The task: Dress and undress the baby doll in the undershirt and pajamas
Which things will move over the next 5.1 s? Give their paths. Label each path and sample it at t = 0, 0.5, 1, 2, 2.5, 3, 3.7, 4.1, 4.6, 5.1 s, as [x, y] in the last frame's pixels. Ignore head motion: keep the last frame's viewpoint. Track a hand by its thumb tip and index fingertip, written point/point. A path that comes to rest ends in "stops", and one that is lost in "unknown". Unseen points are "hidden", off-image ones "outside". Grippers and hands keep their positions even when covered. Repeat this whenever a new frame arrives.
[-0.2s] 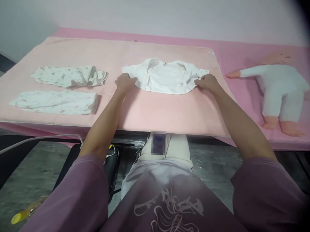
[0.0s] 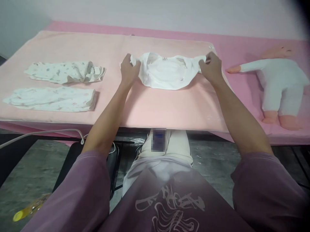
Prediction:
white baby shirt with pink print: [167, 72] [166, 72] [167, 76] [165, 95] [165, 97] [163, 98] [165, 97] [165, 105] [159, 105] [55, 100]
left hand: [140, 54]/[138, 62] [154, 86]/[148, 78] [147, 91]/[149, 84] [133, 74]/[126, 71] [119, 66]/[116, 71] unknown
right hand: [199, 56]/[199, 62] [178, 91]/[179, 82] [188, 86]/[183, 83] [199, 78]/[204, 73] [216, 76]/[216, 78] [150, 67]/[156, 65] [175, 85]/[182, 82] [185, 99]/[184, 101] [169, 100]/[173, 95] [86, 101]/[89, 86]

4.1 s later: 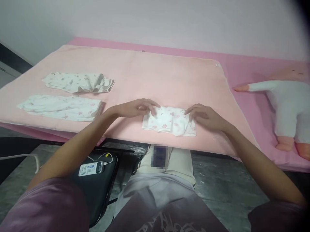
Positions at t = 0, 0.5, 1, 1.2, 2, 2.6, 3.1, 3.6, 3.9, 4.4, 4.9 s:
white baby shirt with pink print: [170, 121] [163, 122] [61, 112] [80, 110] [77, 110] stops
left hand: [152, 112]/[154, 114] [140, 110]/[140, 106] unknown
right hand: [191, 118]/[189, 119] [174, 119]/[178, 112] [91, 113]/[96, 98] [115, 167]/[113, 162] [160, 163]/[168, 156] [166, 155]/[166, 149] [162, 159]/[168, 145] [168, 155]/[168, 144] stops

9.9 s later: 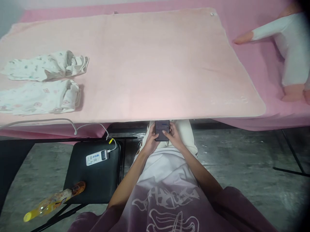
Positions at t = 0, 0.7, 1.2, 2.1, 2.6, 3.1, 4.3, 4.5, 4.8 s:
left hand: [159, 134]/[156, 123] [158, 131]/[157, 122] [156, 128]/[156, 122] [155, 128]/[156, 122] [158, 131]/[156, 123] [155, 129]/[156, 123] [159, 132]/[156, 122] [162, 135]/[156, 122] [156, 129]/[157, 123]
right hand: [163, 131]/[165, 122] [166, 130]/[165, 122] [166, 130]/[165, 122] [159, 137]/[165, 122] [163, 134]/[165, 122] [164, 131]/[165, 122] stops

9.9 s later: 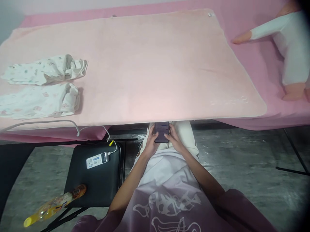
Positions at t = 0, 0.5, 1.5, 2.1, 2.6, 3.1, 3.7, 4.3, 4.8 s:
left hand: [159, 132]/[157, 124] [155, 130]/[157, 124] [159, 134]/[157, 124] [155, 132]/[156, 124] [156, 130]/[156, 124] [156, 132]/[157, 124] [156, 129]/[156, 124] [152, 129]/[155, 124] [154, 130]/[154, 126]

